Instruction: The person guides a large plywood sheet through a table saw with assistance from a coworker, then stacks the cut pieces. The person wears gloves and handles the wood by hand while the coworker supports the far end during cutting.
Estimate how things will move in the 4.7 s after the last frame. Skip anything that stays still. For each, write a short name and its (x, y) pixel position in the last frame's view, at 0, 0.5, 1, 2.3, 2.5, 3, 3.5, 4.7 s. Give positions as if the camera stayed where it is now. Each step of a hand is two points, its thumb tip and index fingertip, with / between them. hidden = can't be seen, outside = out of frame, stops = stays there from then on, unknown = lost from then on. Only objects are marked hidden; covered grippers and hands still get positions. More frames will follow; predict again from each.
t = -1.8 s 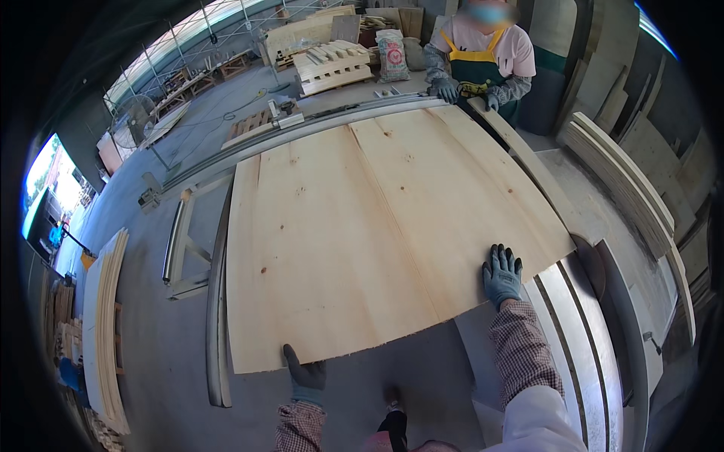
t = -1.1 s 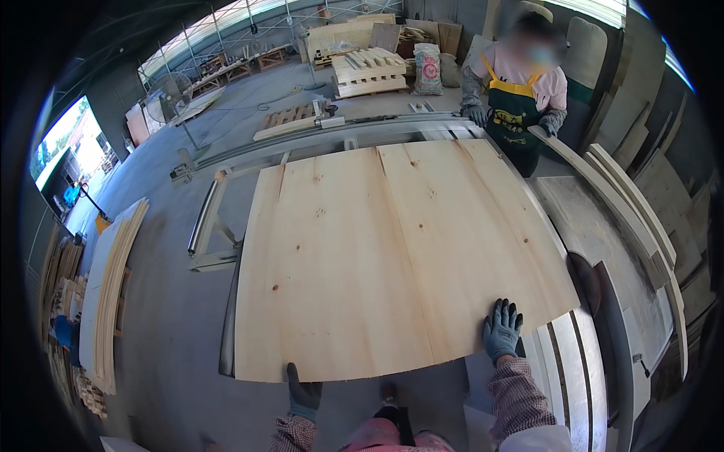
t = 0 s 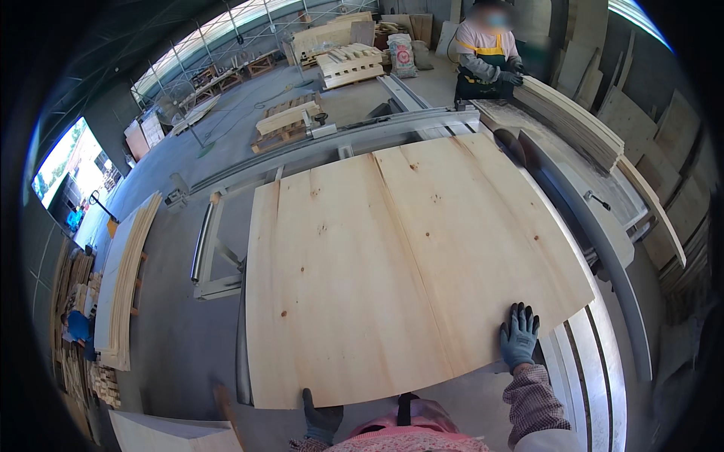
large plywood sheet: (402, 262) (399, 261) (406, 248) (424, 237) (421, 235) (411, 243) (401, 247) (417, 247)
left hand: (304, 390)/(319, 379) (278, 386)/(294, 376) (289, 361)/(307, 353) (291, 367)/(312, 356) (289, 370)/(311, 357) (293, 369)/(316, 353) (297, 364)/(314, 351) (297, 364)/(308, 353)
right hand: (505, 327)/(517, 305) (506, 329)/(518, 307) (506, 331)/(519, 306) (507, 315)/(518, 292) (505, 314)/(516, 290) (506, 312)/(517, 289) (506, 308)/(517, 284) (500, 310)/(511, 288)

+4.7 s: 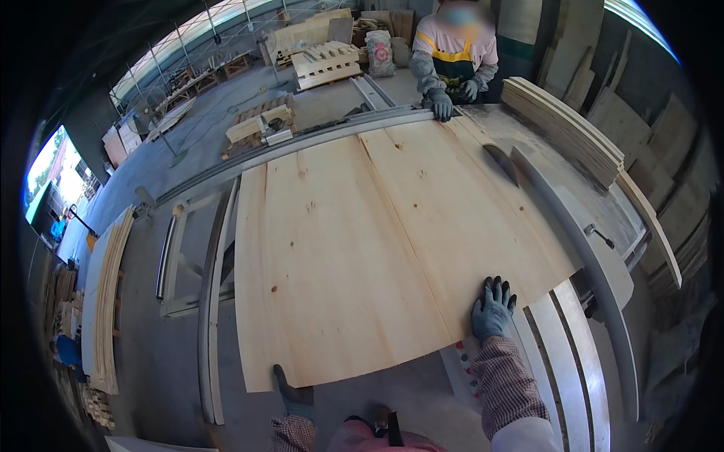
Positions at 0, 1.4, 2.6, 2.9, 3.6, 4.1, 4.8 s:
large plywood sheet: (390, 241) (380, 244) (362, 283) (375, 278) (368, 283) (379, 266) (392, 244)
left hand: (274, 367)/(285, 355) (276, 365)/(285, 356) (260, 409)/(269, 397) (260, 412)/(270, 399) (252, 420)/(267, 403) unknown
right hand: (480, 302)/(491, 279) (479, 302)/(491, 279) (458, 348)/(473, 326) unknown

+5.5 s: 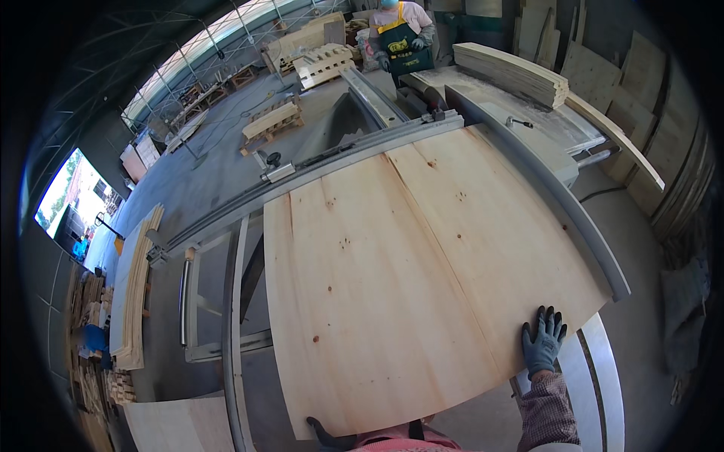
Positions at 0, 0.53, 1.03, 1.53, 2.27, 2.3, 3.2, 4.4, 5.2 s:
large plywood sheet: (424, 271) (425, 271) (427, 273) (414, 280) (409, 288) (408, 289) (426, 286) (413, 360) (388, 394)
metal sliding saw carriage with crosscut fence: (305, 175) (310, 173) (305, 174) (303, 174) (303, 172) (303, 173) (312, 159) (304, 176) (308, 313)
right hand: (528, 328)/(546, 308) (501, 350)/(512, 327) (499, 341)/(510, 319) (506, 333)/(515, 311) stops

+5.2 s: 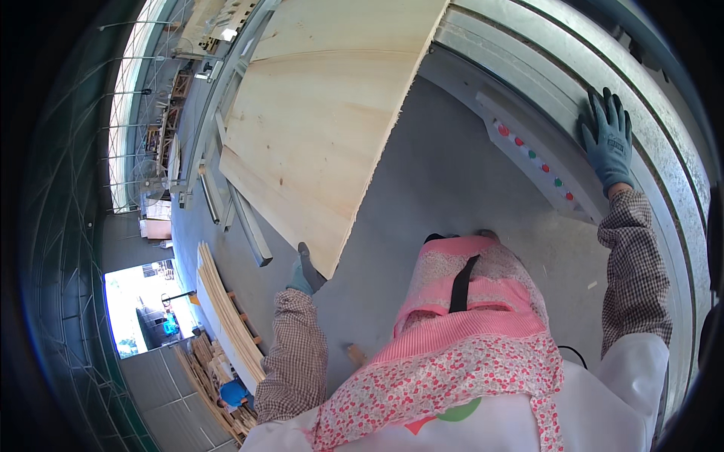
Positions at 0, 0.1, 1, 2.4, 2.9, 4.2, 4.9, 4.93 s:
large plywood sheet: (317, 113) (317, 112) (337, 90) (320, 70) (330, 44) (331, 36) (328, 43) (327, 42)
metal sliding saw carriage with crosscut fence: (221, 85) (223, 83) (214, 59) (228, 66) stops
left hand: (299, 242)/(319, 241) (300, 243)/(323, 243) (329, 256)/(345, 248) (289, 224)/(302, 230) (309, 184)/(320, 195) (304, 177)/(313, 184) (313, 173)/(321, 174) (312, 173)/(321, 174)
right hand: (587, 121)/(593, 90) (588, 119)/(594, 88) (604, 141)/(604, 105) (430, 41)/(430, 17) (451, 12)/outside (413, 26)/(412, 12) (419, 25)/(414, 10) (419, 25)/(414, 10)

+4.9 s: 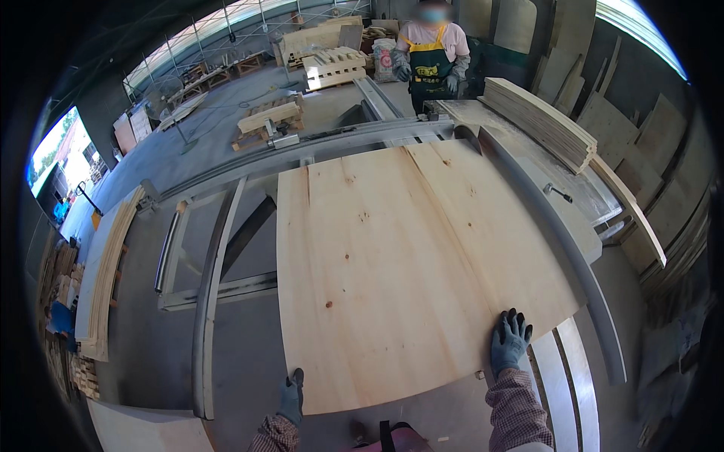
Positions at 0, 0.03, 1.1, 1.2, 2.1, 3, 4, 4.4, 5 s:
large plywood sheet: (416, 269) (416, 268) (419, 272) (422, 274) (399, 287) (356, 323) (355, 322) (368, 320) (382, 296)
metal sliding saw carriage with crosscut fence: (308, 148) (308, 148) (308, 148) (309, 148) (303, 149) (290, 159) (273, 163) (292, 153) (298, 152)
left hand: (297, 371)/(302, 373) (297, 371)/(302, 373) (287, 365)/(292, 363) (286, 363)/(292, 362) (284, 368)/(289, 368) (272, 406)/(277, 407) (288, 438)/(291, 432) (286, 440)/(284, 434) (267, 411)/(272, 409)
right hand: (497, 332)/(506, 313) (497, 332)/(506, 313) (489, 331)/(499, 314) (488, 330)/(499, 313) (488, 334)/(502, 317) (462, 382)/(476, 362) (477, 380)/(490, 358) (482, 395)/(496, 372) (477, 386)/(492, 364)

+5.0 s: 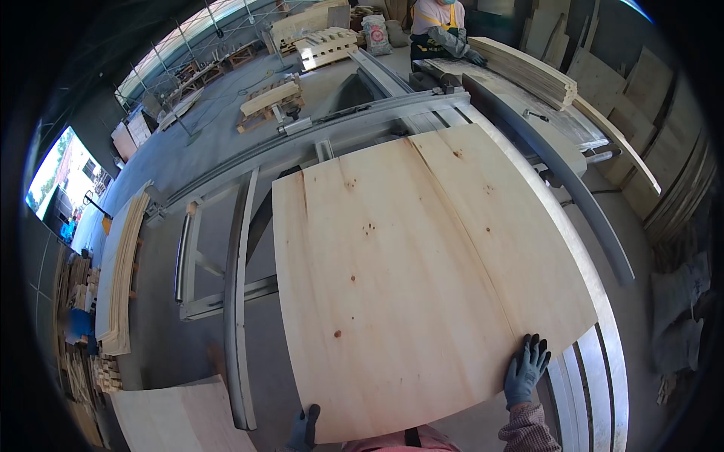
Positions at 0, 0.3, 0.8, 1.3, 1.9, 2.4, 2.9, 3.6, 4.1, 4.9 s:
large plywood sheet: (421, 277) (444, 262) (464, 240) (464, 231) (454, 227) (449, 233) (457, 237) (455, 244) (447, 250) (450, 262)
metal sliding saw carriage with crosscut fence: (318, 136) (325, 129) (329, 130) (334, 129) (326, 129) (320, 134) (326, 133) (331, 137) (322, 142) (326, 149)
left hand: (314, 406)/(316, 403) (332, 394)/(331, 392) (364, 372)/(363, 372) (366, 362)/(364, 364) (366, 343)/(365, 343) (371, 340)/(365, 335) (363, 340)/(361, 339) (359, 340)/(360, 339) (361, 347)/(361, 346) (361, 358)/(356, 353)
right hand: (516, 360)/(530, 337) (537, 341)/(549, 319) (549, 318)/(562, 298) (530, 309)/(540, 289) (523, 295)/(530, 276) (524, 291)/(533, 271) (517, 294)/(527, 275) (515, 294)/(526, 275) (517, 302)/(528, 283) (513, 311)/(526, 292)

